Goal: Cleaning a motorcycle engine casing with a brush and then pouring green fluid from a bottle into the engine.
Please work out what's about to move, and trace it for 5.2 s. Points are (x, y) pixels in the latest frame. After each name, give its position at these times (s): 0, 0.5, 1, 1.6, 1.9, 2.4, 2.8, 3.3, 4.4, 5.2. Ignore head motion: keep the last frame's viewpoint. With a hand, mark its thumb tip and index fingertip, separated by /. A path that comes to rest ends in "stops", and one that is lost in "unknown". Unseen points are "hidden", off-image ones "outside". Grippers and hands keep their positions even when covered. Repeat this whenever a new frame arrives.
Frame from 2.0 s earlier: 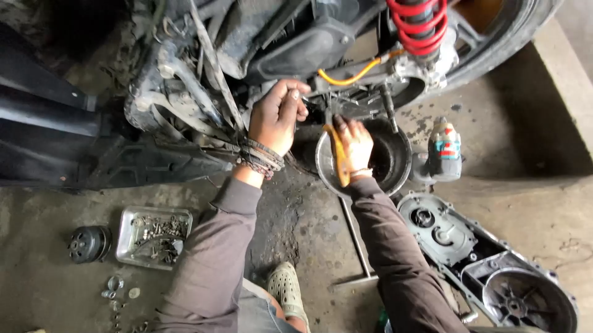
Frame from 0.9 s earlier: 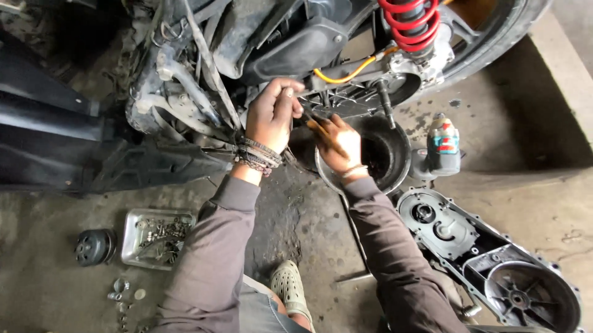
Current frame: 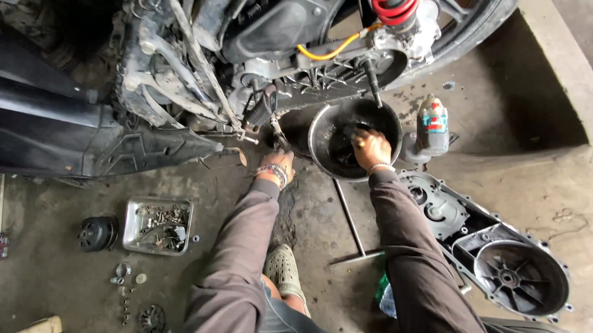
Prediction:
orange-handled brush: (359, 139) (358, 136) (292, 142) (292, 138) (306, 129) (287, 138) (285, 138) (310, 138) (296, 132) (283, 127)
folding rubber footpeg: (262, 106) (262, 106) (262, 106) (262, 106) (262, 106) (262, 106) (262, 106) (262, 106) (250, 145) (247, 138)
left hand: (294, 169)/(288, 164) (307, 152)/(306, 148) (299, 155)/(298, 154) (299, 160)/(299, 158) (299, 160)/(299, 159) (300, 160)/(300, 159) (297, 160)/(297, 159) (305, 152)/(304, 150) (277, 170)/(283, 156) (269, 162)/(271, 153)
right hand: (351, 141)/(355, 134) (349, 145)/(353, 126) (284, 118)/(287, 119) (274, 117)/(275, 116) (277, 125)/(278, 124) (266, 113)/(268, 113) (274, 110)/(276, 111) (298, 108)/(301, 111) (287, 113)/(290, 116) (275, 111)/(282, 111)

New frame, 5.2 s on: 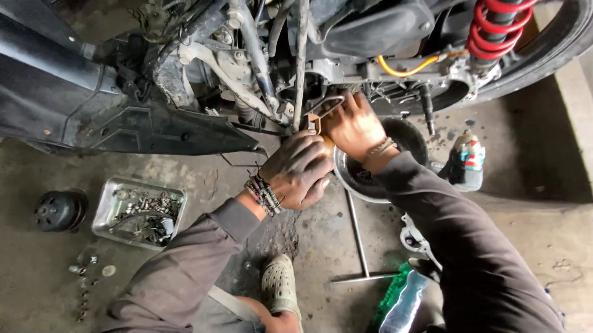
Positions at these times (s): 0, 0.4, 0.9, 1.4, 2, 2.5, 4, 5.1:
orange-handled brush: (329, 137) (336, 143) (345, 146) (330, 142) (320, 132) (327, 131) (373, 149) (396, 165)
left hand: (329, 179)/(327, 167) (326, 178)/(326, 167) (326, 177)/(327, 167) (324, 177)/(324, 170) (325, 179)/(325, 169) (325, 176)/(326, 166) (339, 186)/(334, 176) (341, 181)/(337, 174)
right hand: (324, 119)/(331, 120) (335, 111)/(331, 116) (339, 110)/(339, 114) (325, 127)/(328, 128) (315, 115)/(313, 107) (319, 111)/(319, 101) (367, 155)/(376, 153) (391, 159)/(395, 147)

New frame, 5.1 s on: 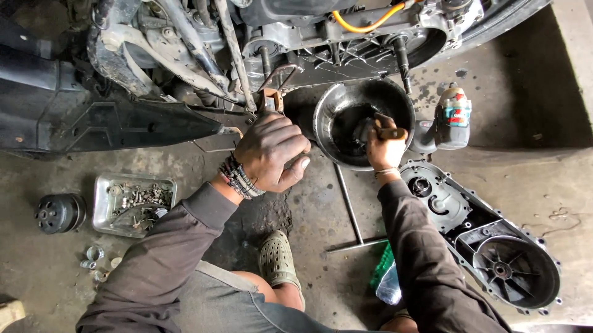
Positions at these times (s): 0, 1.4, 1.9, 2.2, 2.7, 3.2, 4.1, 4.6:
orange-handled brush: (380, 132) (302, 102) (311, 100) (314, 96) (314, 99) (304, 108) (308, 110) (311, 110)
right hand: (374, 127)/(377, 113) (288, 85)/(291, 69) (299, 86)/(297, 64) (301, 86)/(304, 67) (303, 78)/(300, 61) (287, 89)/(293, 72) (295, 87)/(298, 71) (295, 88)/(302, 78)

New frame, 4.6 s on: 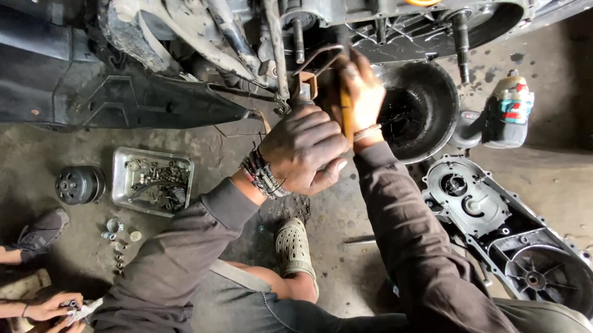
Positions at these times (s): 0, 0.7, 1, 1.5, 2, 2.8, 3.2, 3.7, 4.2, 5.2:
orange-handled brush: (346, 97) (355, 97) (369, 98) (373, 99) (435, 94) (385, 98) (380, 99) (378, 105) (378, 104) (331, 98)
right hand: (331, 71)/(339, 60) (343, 81)/(347, 80) (362, 75)/(364, 71) (365, 79)/(367, 71) (430, 71)/(435, 66) (367, 79)/(389, 74) (356, 82)/(379, 76) (362, 86)/(381, 79) (377, 84)/(401, 81) (315, 82)/(331, 66)

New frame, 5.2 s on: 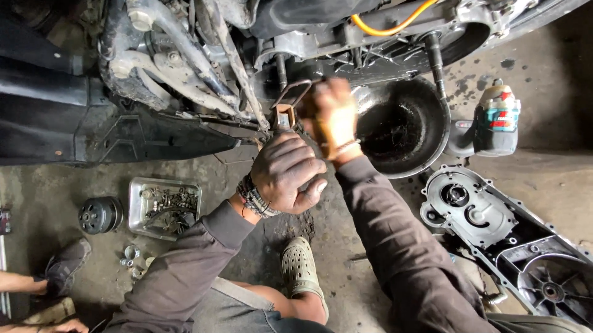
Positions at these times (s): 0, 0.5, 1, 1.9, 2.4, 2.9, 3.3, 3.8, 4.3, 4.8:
orange-handled brush: (322, 118) (319, 117) (324, 121) (293, 112) (310, 123) (319, 116) (324, 117) (317, 114) (318, 117) (304, 121)
right hand: (305, 105)/(319, 90) (315, 94)/(319, 90) (323, 98)/(326, 89) (280, 109)/(282, 103) (298, 100)/(302, 99) (312, 90)/(313, 88) (308, 101)/(315, 97) (310, 93)/(312, 89) (298, 101)/(308, 99) (277, 108)/(285, 105)

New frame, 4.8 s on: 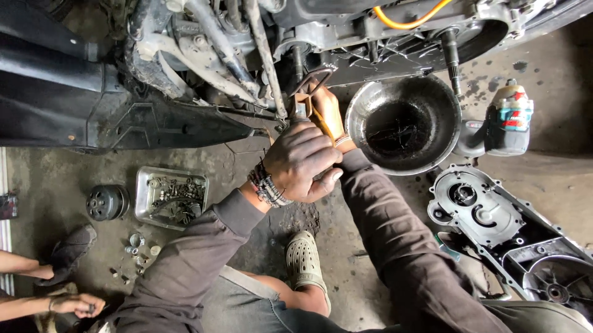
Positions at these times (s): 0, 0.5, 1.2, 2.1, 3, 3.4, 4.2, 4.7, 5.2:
orange-handled brush: (317, 113) (327, 108) (327, 118) (342, 115) (346, 106) (362, 109) (338, 112) (345, 104) (337, 98)
left hand: (335, 176)/(339, 162) (334, 177)/(337, 163) (325, 166)/(322, 146) (287, 138)/(271, 123) (291, 137)/(276, 128) (289, 137)/(275, 125) stops
right hand: (291, 99)/(299, 96) (305, 95)/(320, 93) (313, 102)/(313, 99) (331, 89)/(337, 93) (317, 96)/(328, 93) (338, 89)/(349, 89) (315, 95)/(320, 92) (316, 76)/(329, 78) (309, 77)/(321, 81)

